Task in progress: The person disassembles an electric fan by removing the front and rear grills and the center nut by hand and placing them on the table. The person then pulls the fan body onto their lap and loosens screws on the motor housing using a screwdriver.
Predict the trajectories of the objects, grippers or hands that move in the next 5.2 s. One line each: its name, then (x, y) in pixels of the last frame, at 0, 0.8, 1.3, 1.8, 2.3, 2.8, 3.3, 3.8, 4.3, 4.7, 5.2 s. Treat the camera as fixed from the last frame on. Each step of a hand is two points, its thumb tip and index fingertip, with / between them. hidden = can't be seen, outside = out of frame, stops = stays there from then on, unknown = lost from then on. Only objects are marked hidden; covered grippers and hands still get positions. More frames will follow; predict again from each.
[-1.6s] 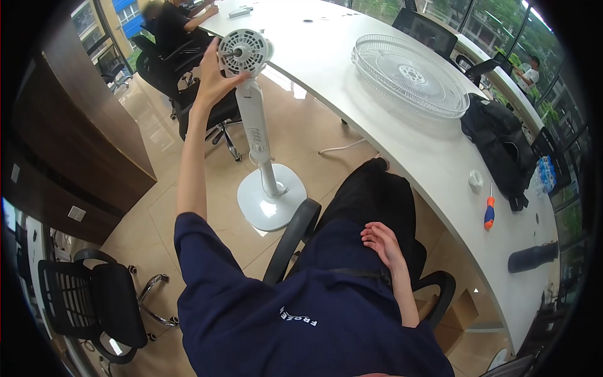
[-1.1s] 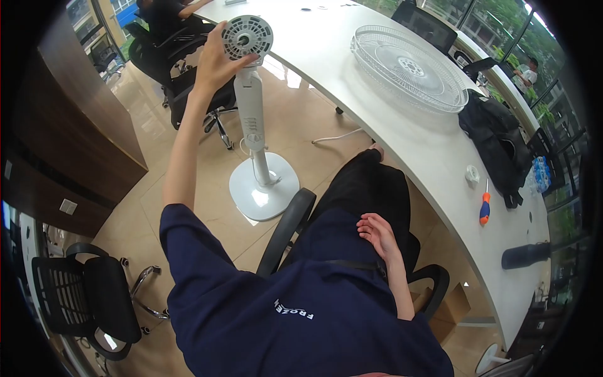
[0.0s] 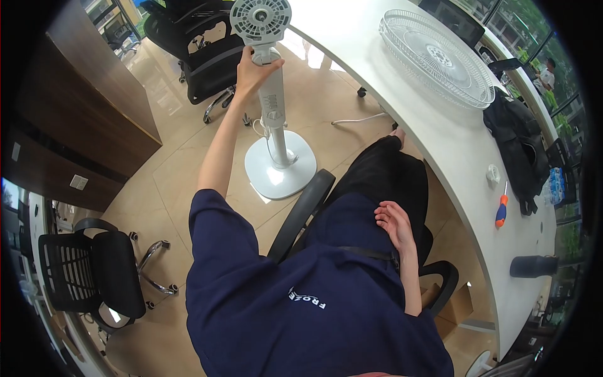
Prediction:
white fan body with motor housing: (267, 61) (248, 36) (314, 60) (376, 205) (386, 199) (398, 201) (397, 201) (400, 199) (410, 210) stops
orange and blue screwdriver: (502, 206) (502, 206) (502, 206) (502, 206) (502, 206) (502, 206) (502, 206) (502, 206) (502, 206) (503, 197) (512, 248)
left hand: (285, 62)/(261, 50) (260, 31)/(251, 18) (326, 78)/(323, 48) (376, 219)/(388, 203) (395, 227)/(423, 198) (404, 238)/(438, 202) (405, 239)/(440, 203) (405, 239)/(439, 203) (414, 248)/(450, 213) (418, 246)/(454, 213) (414, 246)/(449, 214)
right hand: (390, 205)/(382, 204) (386, 203)/(379, 203) (410, 171)/(442, 127) (409, 256)/(452, 208) (411, 250)/(444, 217) (413, 249)/(437, 213) unknown

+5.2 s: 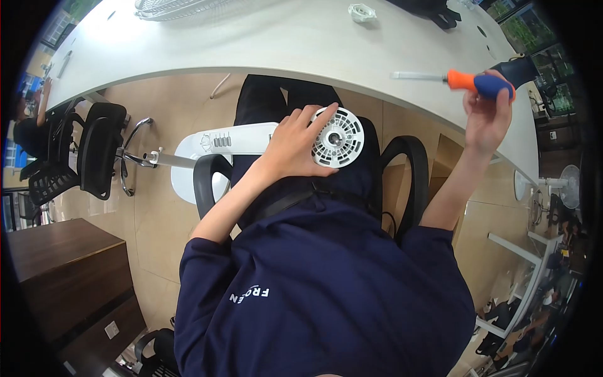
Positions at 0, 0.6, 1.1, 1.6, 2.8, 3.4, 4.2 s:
orange and blue screwdriver: (462, 81) (391, 122) (374, 144) (380, 133) (380, 139) (376, 133) (378, 133)
right hand: (507, 92)/(488, 70) (401, 116)/(405, 99) (374, 153)/(372, 134) (349, 144)/(370, 117) (412, 140)/(357, 112) (383, 144)/(367, 105) (410, 126)/(376, 105)

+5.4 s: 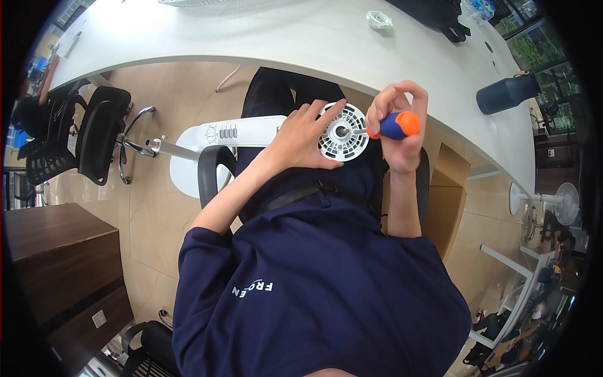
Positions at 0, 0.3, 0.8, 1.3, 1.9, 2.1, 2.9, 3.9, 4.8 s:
orange and blue screwdriver: (387, 127) (390, 119) (389, 118) (386, 120) (392, 120) (388, 117) (388, 119) (389, 119) (397, 115)
right hand: (410, 127)/(392, 97) (429, 120)/(403, 85) (417, 120)/(395, 86) (400, 112)/(391, 88) (395, 128)/(400, 82) (396, 119)/(405, 79) (409, 123)/(391, 81) (421, 126)/(398, 80) (415, 99)/(413, 88)

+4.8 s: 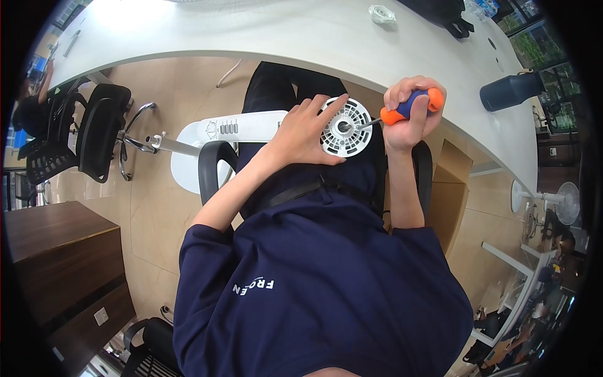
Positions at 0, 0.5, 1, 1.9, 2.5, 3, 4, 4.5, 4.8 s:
orange and blue screwdriver: (401, 111) (379, 112) (385, 115) (384, 109) (387, 110) (387, 106) (390, 110) (409, 111) (419, 111)
right hand: (420, 95)/(418, 84) (375, 118)/(371, 85) (416, 119)/(377, 87) (414, 107)/(377, 70) (386, 109)/(385, 82) (406, 107)/(389, 65) (383, 120)/(386, 101) (400, 108)/(410, 96) (414, 104)/(425, 94)

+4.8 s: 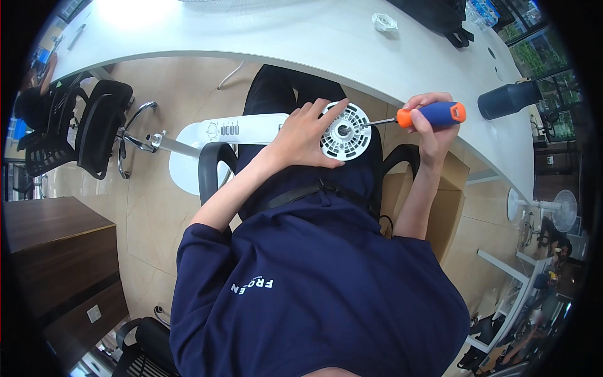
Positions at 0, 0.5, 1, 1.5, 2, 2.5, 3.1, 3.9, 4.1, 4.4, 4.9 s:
white fan body with motor housing: (288, 129) (289, 129) (291, 129) (290, 130) (290, 130) (291, 128) (289, 129) (284, 129) (279, 128) (276, 130) (274, 131)
orange and blue screwdriver: (417, 117) (464, 53) (444, 41) (443, 41) (452, 43) (393, 96) (365, 96) (363, 95) (364, 94) (362, 92) (357, 97)
small metal screw: (362, 125) (411, 41) (410, 32) stops
left hand: (336, 160)/(346, 100) (337, 159)/(348, 100) (337, 159)/(348, 101) (337, 159)/(347, 100) (336, 160)/(347, 101) (337, 160)/(347, 100) (337, 159)/(348, 105) (340, 125)/(350, 115) (349, 121)/(354, 116) (349, 120)/(350, 115) (354, 122)/(355, 114)
right hand: (413, 110)/(423, 100) (464, 46)/(471, 45) (440, 36)/(448, 34) (436, 36)/(445, 34) (447, 37)/(458, 37) (386, 93)/(424, 62) (350, 109)/(357, 74) (389, 74)/(337, 74) (391, 70)/(341, 72) (393, 78)/(346, 75) (377, 81)/(358, 66)

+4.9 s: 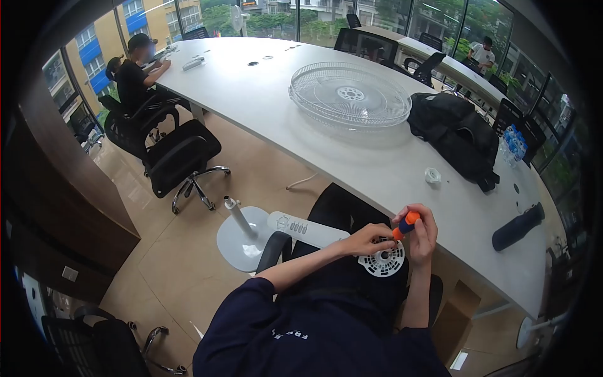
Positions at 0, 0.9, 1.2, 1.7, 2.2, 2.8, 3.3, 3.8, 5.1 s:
orange and blue screwdriver: (402, 229) (401, 230) (403, 232) (405, 232) (405, 231) (408, 234) (408, 234) (417, 233) (402, 237)
left hand: (395, 247)/(397, 242) (394, 245)/(396, 242) (393, 247)/(394, 244) (392, 248)/(394, 243) (390, 246)/(394, 243) (392, 249)/(396, 242) (392, 250)/(396, 244) (387, 236)/(397, 233) (385, 248)/(392, 244)
right hand: (416, 221)/(407, 210) (402, 227)/(411, 211) (402, 228)/(411, 210) (401, 229)/(410, 209) (401, 230)/(412, 209) (402, 228)/(416, 210) (402, 229)/(415, 210) (409, 227)/(424, 208) (395, 244)/(395, 219)

